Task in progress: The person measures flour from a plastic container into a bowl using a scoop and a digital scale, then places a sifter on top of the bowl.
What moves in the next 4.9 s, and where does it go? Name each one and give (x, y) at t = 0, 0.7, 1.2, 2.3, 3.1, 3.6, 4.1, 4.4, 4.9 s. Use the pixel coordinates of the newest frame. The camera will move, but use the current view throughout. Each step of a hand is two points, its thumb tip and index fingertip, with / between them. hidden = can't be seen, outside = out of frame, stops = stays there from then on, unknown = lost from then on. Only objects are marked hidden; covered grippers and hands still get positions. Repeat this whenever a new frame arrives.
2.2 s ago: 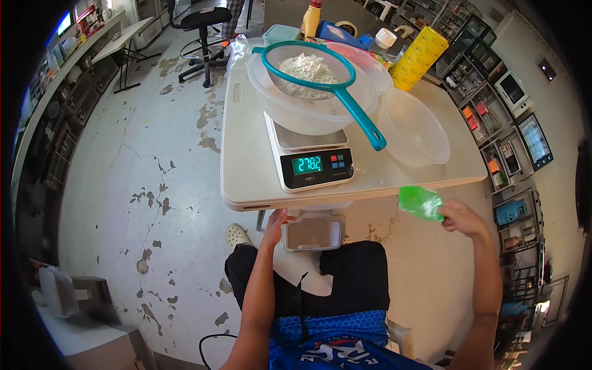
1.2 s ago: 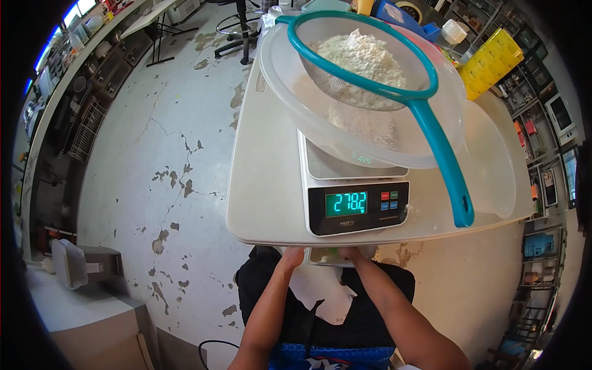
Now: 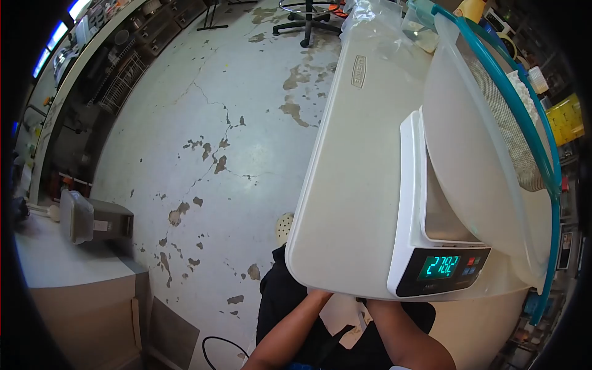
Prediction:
green plastic scoop: hidden hidden (367, 259) (385, 275) (392, 281) (385, 271) (384, 271) (377, 269) (366, 266)
left hand: (333, 265)/(333, 255) (349, 265)/(350, 252) (359, 259)/(369, 257) (363, 258)/(373, 241) (363, 258)/(373, 241) (363, 257)/(373, 240) (363, 257)/(372, 242) (362, 257)/(372, 246) (359, 263)/(368, 260)
right hand: (338, 230)/(340, 225) (360, 243)/(359, 241) (371, 263)/(370, 266) (397, 284)/(395, 291) (405, 288)/(404, 295) (394, 279)/(392, 287) (393, 278)/(391, 285) (387, 277)/(386, 283) (373, 269)/(375, 277)

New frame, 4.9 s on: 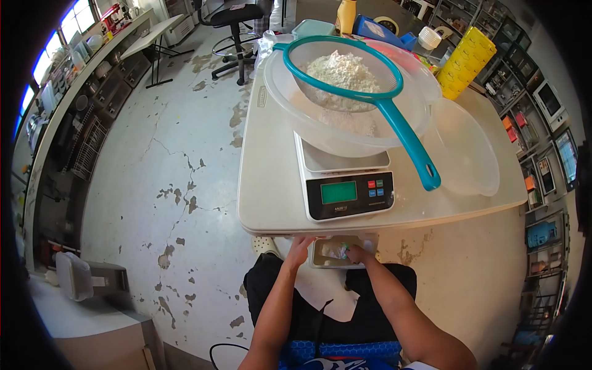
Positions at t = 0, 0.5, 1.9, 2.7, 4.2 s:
left hand: (314, 236)/(323, 233) (307, 246)/(316, 236) (316, 234)/(319, 222) (299, 294)/(300, 263) (275, 173)/(268, 158)
right hand: (344, 252)/(348, 259) (341, 247)/(345, 238) (344, 250)/(350, 253) (341, 284)/(342, 287) (439, 112)/(436, 109)

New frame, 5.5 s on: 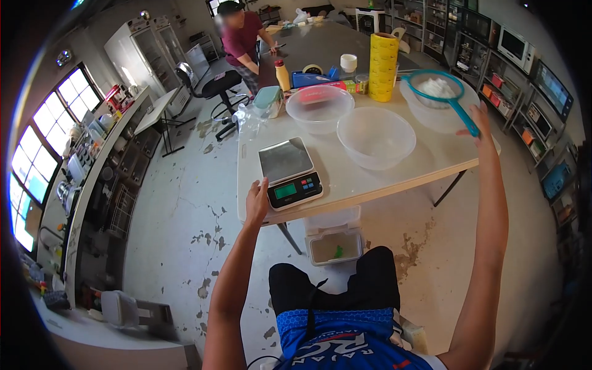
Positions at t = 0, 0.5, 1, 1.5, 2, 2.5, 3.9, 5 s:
teal mesh sifter: (436, 89) (438, 125) stops
translucent plastic bowl with flour: (438, 105) (438, 139) stops
white digital scale with black panel and steel plate: (290, 172) (289, 172) (289, 172) (289, 172) (289, 172) (289, 172) (397, 222) (480, 141)
left hand: (264, 179)/(259, 183) (335, 208)/(312, 184) (349, 205)/(330, 177) (350, 207)/(342, 186) (300, 234)/(290, 238) (274, 217)/(261, 207) (387, 275)/(368, 233) (490, 150)/(485, 151)
right hand: (469, 103)/(478, 101) (461, 144)/(470, 146) (459, 143)/(466, 144) (460, 144)/(467, 145) (462, 144)/(467, 148) (493, 175)/(492, 167) (427, 212)/(418, 190) (501, 134)/(489, 135)

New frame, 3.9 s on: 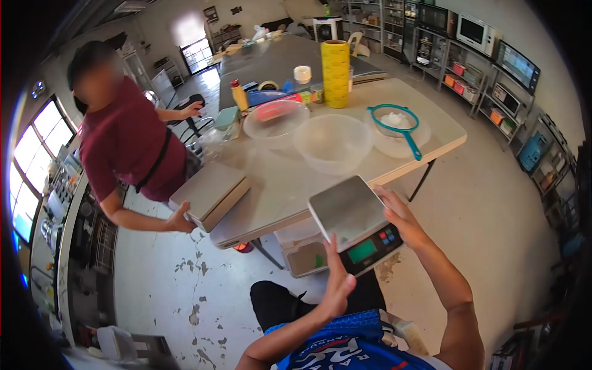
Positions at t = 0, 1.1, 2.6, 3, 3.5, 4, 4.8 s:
teal mesh sifter: (395, 120) (395, 120) (396, 118) (397, 117) (409, 114) stops
white digital scale with black panel and steel plate: (356, 223) (443, 127) (432, 130) stops
left hand: (352, 276)/(331, 238) (453, 136)/(448, 138) (328, 304)/(320, 292) (313, 307)/(306, 296) stops
right hand: (386, 209)/(377, 188) (463, 118)/(452, 121) (418, 135)/(421, 127) (418, 133)/(422, 128) (431, 133)/(436, 132) (427, 135)/(433, 134) (427, 137)/(433, 135)

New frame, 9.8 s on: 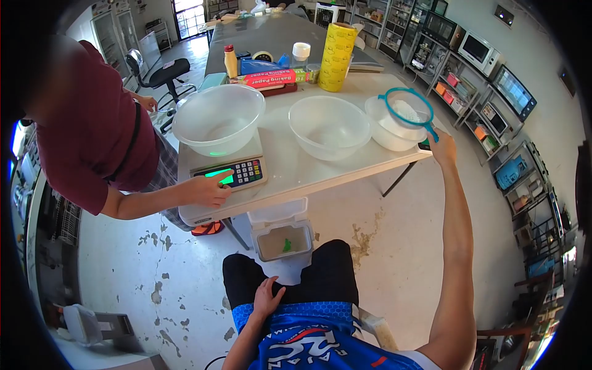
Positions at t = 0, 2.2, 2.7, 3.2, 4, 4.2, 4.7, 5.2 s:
teal mesh sifter: (409, 108) (410, 111) (410, 114) (408, 113) (406, 110) (403, 112) (284, 56) (201, 103)
right hand: (428, 133)/(432, 130) (429, 134)/(434, 131) (428, 136)/(433, 134) (426, 136)/(432, 133) (424, 132)/(430, 130) (423, 134)/(430, 132) (322, 82)/(328, 77) (227, 116)/(237, 110)

